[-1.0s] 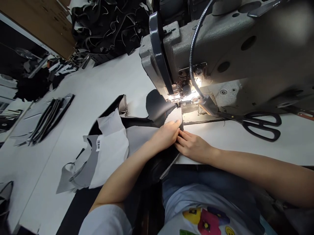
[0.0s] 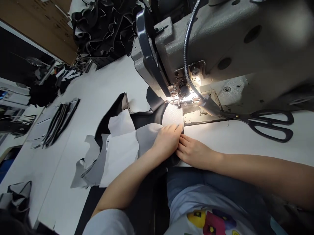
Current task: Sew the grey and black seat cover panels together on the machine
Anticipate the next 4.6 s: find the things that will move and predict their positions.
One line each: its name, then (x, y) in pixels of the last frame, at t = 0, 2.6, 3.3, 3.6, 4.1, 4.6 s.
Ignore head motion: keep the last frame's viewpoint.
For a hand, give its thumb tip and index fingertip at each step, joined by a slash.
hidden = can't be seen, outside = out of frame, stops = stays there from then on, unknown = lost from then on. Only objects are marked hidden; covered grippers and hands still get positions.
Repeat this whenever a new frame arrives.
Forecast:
grey seat cover panel with barcode label: (125, 144) (115, 124) (141, 135) (142, 138) stops
black seat cover panel: (142, 183) (133, 184) (144, 196) (146, 200) (151, 194) (153, 188)
left hand: (174, 134)/(178, 129) (155, 120)/(160, 113) (168, 143)/(174, 126) (170, 145)/(181, 128) (173, 131)/(184, 123) (174, 123)/(177, 110)
right hand: (178, 150)/(175, 148) (175, 133)/(162, 131) (175, 149)/(171, 142) (175, 150)/(172, 144) (178, 139)/(174, 131) (182, 131)/(178, 129)

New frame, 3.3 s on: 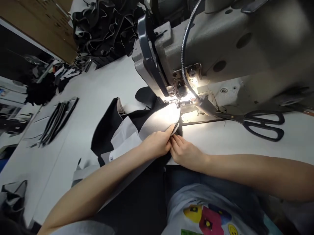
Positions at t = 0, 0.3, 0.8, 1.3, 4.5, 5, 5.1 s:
grey seat cover panel with barcode label: (140, 134) (140, 137) (141, 139) (140, 137) (124, 128) (117, 126) (119, 123)
black seat cover panel: (142, 193) (144, 196) (148, 191) (151, 185) (167, 171) (157, 164) (160, 166)
left hand: (167, 142)/(173, 126) (169, 144)/(180, 127) (171, 130)/(182, 123) (173, 122)/(176, 110) (167, 131)/(171, 114) (159, 108)/(159, 110) (165, 112)/(165, 113)
right hand: (172, 147)/(169, 140) (173, 148)/(171, 143) (176, 137)/(172, 131) (180, 130)/(176, 128) (221, 200)/(228, 200) (172, 129)/(165, 122) (174, 134)/(164, 125)

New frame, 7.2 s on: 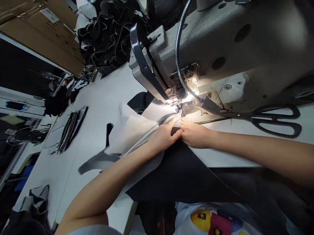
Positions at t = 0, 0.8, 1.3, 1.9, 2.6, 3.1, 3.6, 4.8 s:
grey seat cover panel with barcode label: (135, 133) (133, 132) (135, 133) (140, 133) (148, 129) (145, 133) (145, 128) (144, 121)
black seat cover panel: (174, 173) (173, 169) (179, 175) (190, 170) (194, 167) (195, 167) (190, 169) (194, 162)
left hand: (176, 131)/(177, 120) (169, 129)/(177, 122) (174, 130)/(183, 129) (179, 123)/(184, 117) (176, 120)/(182, 116) (176, 136)/(179, 118) (174, 124)/(179, 117) (172, 125)/(180, 116)
right hand: (179, 136)/(175, 136) (188, 133)/(176, 130) (183, 144)/(178, 147) (190, 135)/(182, 137) unknown

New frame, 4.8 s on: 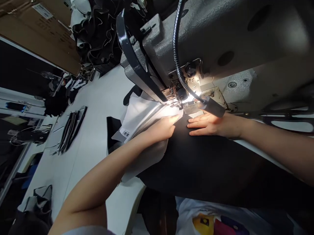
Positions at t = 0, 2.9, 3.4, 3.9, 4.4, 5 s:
grey seat cover panel with barcode label: (142, 123) (153, 125) (141, 133) (141, 133) (141, 126) (151, 138)
black seat cover panel: (196, 166) (189, 175) (171, 202) (158, 189) (172, 182) (174, 187)
long white plastic strip: hidden hidden (233, 183) (218, 176) (205, 163) (201, 174)
left hand: (172, 126)/(181, 116) (188, 128)/(188, 129) (205, 180)/(206, 181) outside/(180, 220) (162, 132)/(168, 118) (174, 122)/(181, 114)
right hand: (204, 128)/(189, 136) outside (238, 191)/(249, 204) (199, 159)/(190, 134) (192, 150)/(184, 133) (193, 142)/(181, 139)

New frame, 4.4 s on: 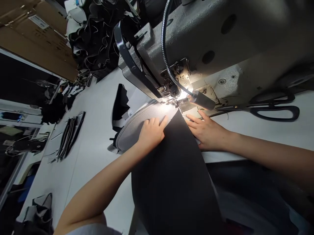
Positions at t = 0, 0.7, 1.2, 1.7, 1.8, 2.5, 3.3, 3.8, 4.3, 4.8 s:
grey seat cover panel with barcode label: (140, 124) (149, 134) (150, 131) (152, 121) (152, 118) (152, 116) (118, 92) (129, 105) (145, 133) (158, 133)
black seat cover panel: (172, 176) (174, 179) (162, 179) (164, 174) (163, 171) (162, 165) (161, 142) (160, 144) (176, 172) (152, 169)
long white plastic strip: (202, 155) (198, 165) (195, 173) hidden hidden hidden hidden hidden hidden hidden
left hand: (160, 130)/(166, 116) (171, 119)/(178, 112) (170, 125)/(182, 113) unknown
right hand: (189, 144)/(181, 129) (190, 137)/(179, 135) (183, 158)/(170, 149) (183, 157)/(172, 148) (187, 166)/(176, 150) (184, 149)/(174, 141) (185, 154)/(173, 141) (186, 155)/(173, 143) stops

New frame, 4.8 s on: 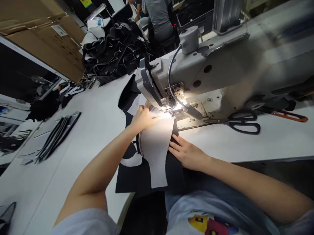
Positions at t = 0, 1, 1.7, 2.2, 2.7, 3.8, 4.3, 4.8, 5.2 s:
grey seat cover panel with barcode label: (155, 137) (159, 135) (155, 124) (158, 125) (157, 120) (160, 121) (159, 119) (159, 116) (157, 116)
black seat cover panel: (145, 170) (149, 160) (158, 148) (148, 157) (155, 146) (148, 140) (142, 136) (141, 133) (140, 134)
left hand: (158, 117)/(149, 109) (156, 114)/(154, 111) (155, 137)/(164, 129) (167, 144)/(175, 129) (167, 134)/(171, 126) (169, 129)/(174, 123) (168, 131)/(174, 126) (171, 125)/(176, 122) (168, 130)/(172, 128)
right hand: (178, 157)/(168, 147) (172, 140)/(172, 142) (165, 146)/(161, 141) (175, 146)/(167, 146) (177, 137)/(179, 140) (179, 137)/(175, 141) (177, 135)/(177, 140) (178, 134)/(172, 133) (181, 132)/(178, 133)

